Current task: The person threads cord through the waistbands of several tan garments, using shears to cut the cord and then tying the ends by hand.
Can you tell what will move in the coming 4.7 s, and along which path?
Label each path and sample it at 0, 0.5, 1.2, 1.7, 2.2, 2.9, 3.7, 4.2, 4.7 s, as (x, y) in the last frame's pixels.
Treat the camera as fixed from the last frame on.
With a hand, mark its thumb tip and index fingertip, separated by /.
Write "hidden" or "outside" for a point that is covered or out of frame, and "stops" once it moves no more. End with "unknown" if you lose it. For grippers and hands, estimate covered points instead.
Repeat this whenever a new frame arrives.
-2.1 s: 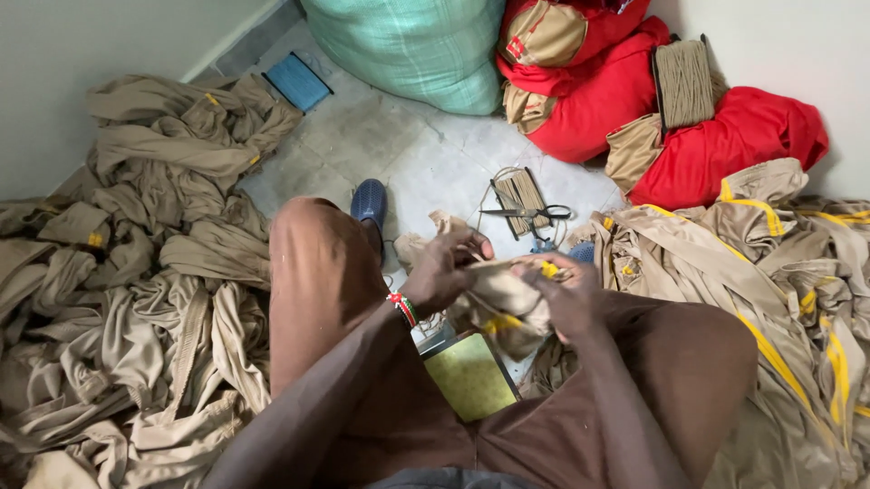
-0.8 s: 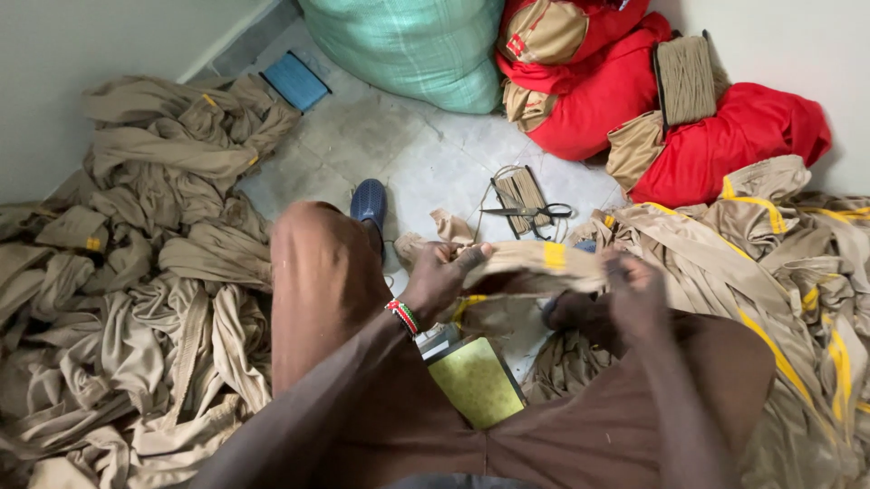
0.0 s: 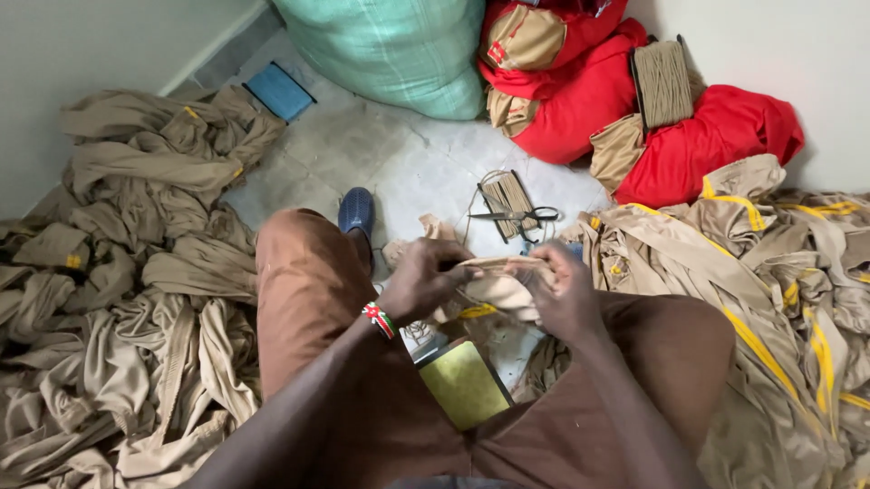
tan garment with yellow stripes: (500, 288) (503, 303) (494, 299) (502, 295) (497, 310) (501, 297) (512, 290) (506, 290) (512, 298)
left hand: (478, 281)/(481, 275) (478, 288)/(491, 259) (480, 282)/(488, 266) (491, 289)/(491, 285) (494, 299)/(498, 295) (493, 291)/(489, 304) (457, 268)/(449, 304) (487, 267)/(487, 263) (465, 277)/(484, 263)
right hand: (502, 271)/(517, 269) (501, 276)/(505, 267) (494, 289)/(503, 265) (520, 267)/(522, 266) (504, 277)/(504, 271) (538, 257)/(508, 271) (590, 284)/(596, 261) (518, 260)/(532, 260) (537, 273)/(539, 263)

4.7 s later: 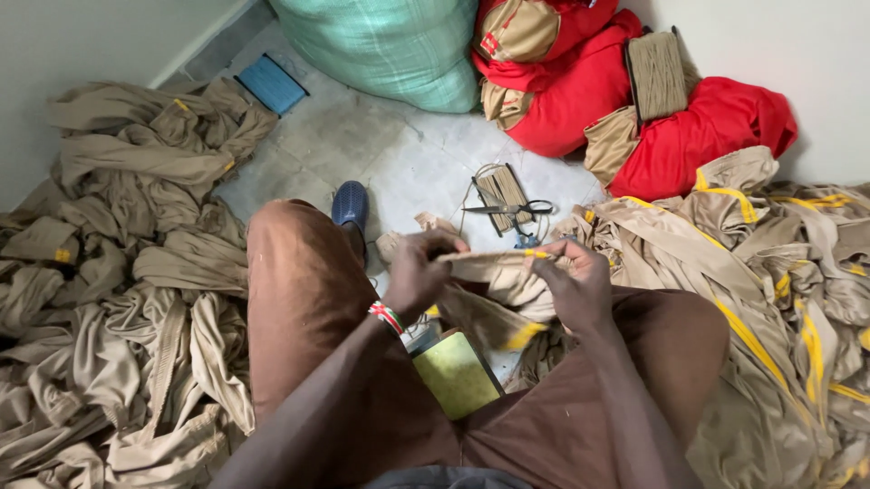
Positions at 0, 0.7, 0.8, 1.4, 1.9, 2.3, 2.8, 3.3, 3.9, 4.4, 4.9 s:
tan garment with yellow stripes: (500, 288) (498, 292) (494, 295) (500, 291) (505, 291) (493, 302) (489, 282) (450, 263) (449, 279) (480, 268) (466, 294)
left hand: (453, 268)/(472, 253) (491, 274)/(489, 271) (487, 270)/(483, 267) (491, 282)/(493, 279) (472, 282)/(487, 270) (488, 273)/(492, 275) (483, 246)/(481, 224) (470, 210)/(458, 201) (478, 227)/(483, 236) (506, 254)/(488, 219) (488, 299)/(489, 290)
right hand: (525, 264)/(528, 254) (516, 263)/(522, 255) (488, 269)/(502, 253) (524, 270)/(527, 279) (529, 262)/(537, 262) (487, 276)/(496, 268) (497, 229)/(512, 243) (445, 248)/(438, 252) (546, 221)/(535, 216) (529, 225)/(497, 219) (583, 223)/(575, 232)

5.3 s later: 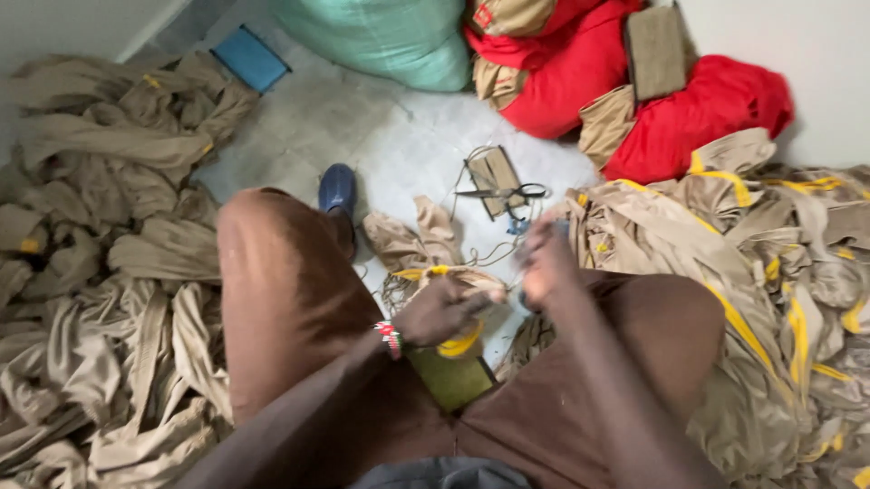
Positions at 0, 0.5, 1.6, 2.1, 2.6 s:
tan garment with yellow stripes: (442, 278) (428, 281) (492, 267) (474, 262) (442, 241)
left hand: (490, 291)/(461, 322) (416, 248)/(419, 257) (458, 237)/(465, 238) (464, 263)/(458, 256) (353, 184)/(367, 187)
right hand: (565, 221)/(564, 219) (607, 264)/(606, 261) (526, 264)/(550, 246) (495, 259)/(498, 247) (542, 268)/(565, 265)

